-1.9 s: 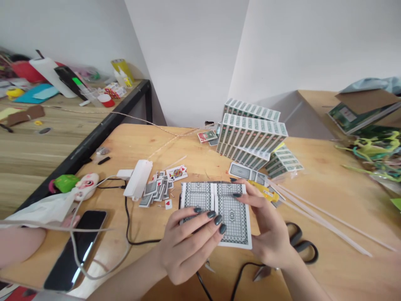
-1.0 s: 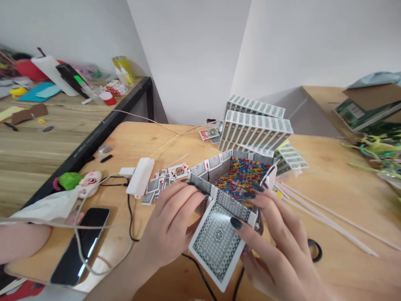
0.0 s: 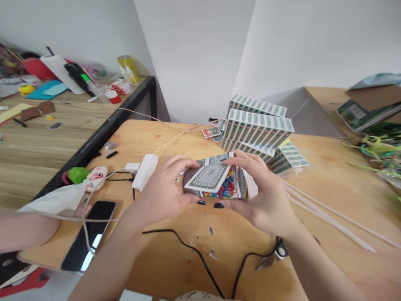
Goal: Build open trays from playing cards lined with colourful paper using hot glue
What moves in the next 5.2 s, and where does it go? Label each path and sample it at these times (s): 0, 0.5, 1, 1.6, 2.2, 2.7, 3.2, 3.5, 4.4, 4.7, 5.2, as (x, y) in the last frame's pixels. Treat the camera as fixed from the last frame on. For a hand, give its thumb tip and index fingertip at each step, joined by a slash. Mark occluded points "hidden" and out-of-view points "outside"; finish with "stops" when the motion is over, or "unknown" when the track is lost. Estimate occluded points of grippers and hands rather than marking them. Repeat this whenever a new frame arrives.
playing-card tray lined with colourful paper: (218, 180) (209, 188) (213, 195) (202, 191) (209, 196) (204, 207) (210, 208) (212, 209) (221, 220) (226, 234) (228, 231)
red-suit playing card with patterned back: (210, 176) (205, 169) (217, 178) (213, 195) (212, 210) (215, 195) (210, 179) (211, 182) (213, 172) (215, 175) (219, 179)
left hand: (195, 193)/(198, 168) (204, 187)/(211, 160) (210, 192)/(210, 165) (209, 172)/(216, 175) (217, 193)/(209, 197) (214, 176)/(204, 181) (210, 197)/(215, 168) (205, 194)/(216, 171) (213, 174)/(220, 169) (219, 184)/(222, 180) (221, 195)/(217, 182)
right hand: (221, 198)/(224, 165) (210, 188)/(217, 156) (219, 194)/(222, 166) (218, 217)/(223, 179) (217, 223)/(227, 182) (219, 217)/(219, 167) (211, 199)/(218, 163) (212, 203)/(217, 162) (215, 172)/(211, 169) (219, 174)/(213, 175) (225, 172)/(219, 177)

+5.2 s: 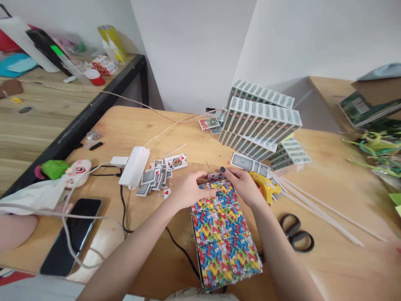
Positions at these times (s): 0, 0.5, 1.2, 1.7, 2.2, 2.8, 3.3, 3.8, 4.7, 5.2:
playing-card tray lined with colourful paper: (224, 232) (224, 224) (222, 224) (225, 220) (223, 182) (230, 197) (229, 191) (226, 183) (210, 179) (198, 186)
red-suit playing card with patterned back: (216, 176) (223, 169) (221, 169) (234, 164) (256, 159) (271, 180) (275, 181) (273, 168) (244, 160) (232, 179)
left hand: (218, 194)/(214, 179) (221, 187)/(219, 176) (210, 186)/(201, 172) (211, 195)/(204, 174) (217, 208)/(199, 150) (221, 222)/(213, 162) (221, 217)/(212, 157) (217, 206)/(208, 151) (223, 159)/(216, 132) (223, 168)/(218, 170)
right hand: (223, 169)/(216, 173) (229, 165)/(226, 171) (230, 170)/(223, 169) (251, 167)/(244, 167) (280, 170)/(273, 167) (311, 187)/(286, 185) (309, 187)/(285, 187) (282, 172)/(268, 170) (255, 164)/(258, 170) (236, 183)/(232, 179)

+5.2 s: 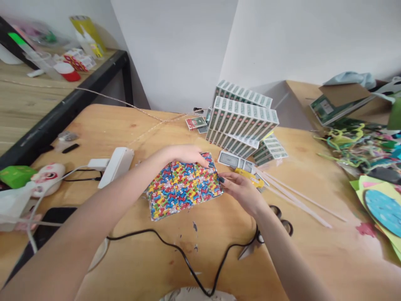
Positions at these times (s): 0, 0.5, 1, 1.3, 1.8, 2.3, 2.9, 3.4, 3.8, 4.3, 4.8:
playing-card tray lined with colourful paper: (185, 186) (178, 190) stops
red-suit playing card with patterned back: (219, 176) (213, 189) (215, 186) (215, 186) (215, 187) (216, 191) (218, 193) (218, 193) (217, 193) (216, 190) (216, 190)
left hand: (210, 166)/(205, 168) (209, 216)/(205, 170) (210, 211)/(207, 172) (210, 212)/(208, 171) unknown
right hand: (222, 180)/(218, 177) (213, 187)/(207, 185) (215, 186)/(208, 179) (215, 187)/(207, 180) (214, 188)/(206, 182) (214, 189)/(209, 193) (219, 188)/(216, 192) (216, 189)/(214, 191) (215, 189)/(213, 189) (215, 191)/(213, 190) (218, 188)/(214, 193)

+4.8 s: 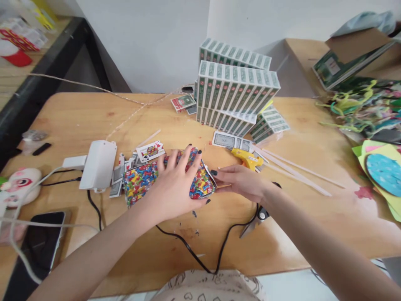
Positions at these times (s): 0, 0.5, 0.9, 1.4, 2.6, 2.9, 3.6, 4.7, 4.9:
left hand: (205, 198)/(201, 157) (205, 199)/(201, 158) (205, 199)/(202, 158) (205, 199)/(202, 158) (205, 200)/(203, 159) (206, 200)/(204, 159) (205, 201)/(203, 158) (203, 197)/(202, 159) (206, 199)/(208, 170)
right hand: (212, 174)/(208, 179) (207, 176)/(200, 176) (207, 178)/(199, 175) (208, 175)/(200, 167) (213, 175)/(211, 187) (211, 184)/(201, 180) (216, 187)/(213, 190) (208, 192)/(204, 177) (204, 200)/(206, 176)

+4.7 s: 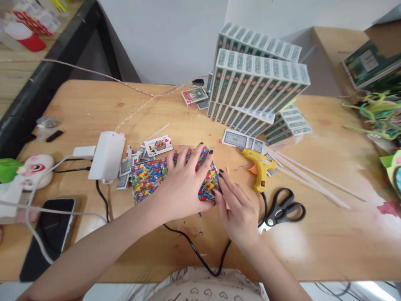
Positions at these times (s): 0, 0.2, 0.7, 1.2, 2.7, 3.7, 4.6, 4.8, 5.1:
playing-card tray lined with colourful paper: (176, 179) (177, 179) (178, 179) (177, 178) (177, 180) (172, 180) (188, 196) stops
yellow hot glue gun: (259, 165) (259, 165) (259, 165) (259, 165) (259, 165) (259, 165) (267, 163) (270, 160) (261, 145)
left hand: (210, 198)/(212, 158) (214, 201)/(218, 170) (213, 200)/(218, 174) (213, 200)/(216, 172) (214, 197)/(218, 173) (219, 167)/(209, 151) (192, 148)/(187, 154) unknown
right hand: (216, 194)/(213, 178) (211, 202)/(215, 177) (220, 198)/(217, 181) (222, 199)/(218, 186) (226, 188)/(217, 184) (258, 180)/(257, 176) (256, 172)/(276, 168) (258, 167)/(287, 158) (250, 157)/(286, 126)

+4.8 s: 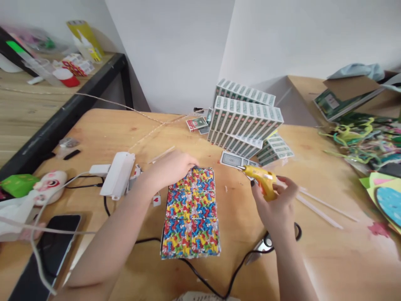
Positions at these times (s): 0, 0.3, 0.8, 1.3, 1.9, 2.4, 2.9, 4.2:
yellow hot glue gun: (262, 179) (252, 166) (229, 156) (220, 155) (223, 159) (224, 162) (223, 163) (239, 164)
right hand: (253, 186)/(277, 177) (245, 176)/(270, 151) (233, 168)/(234, 144) (232, 163)/(222, 145) (228, 169)/(229, 147) (228, 172)/(230, 149) (228, 172)/(230, 150) (243, 174)/(247, 152)

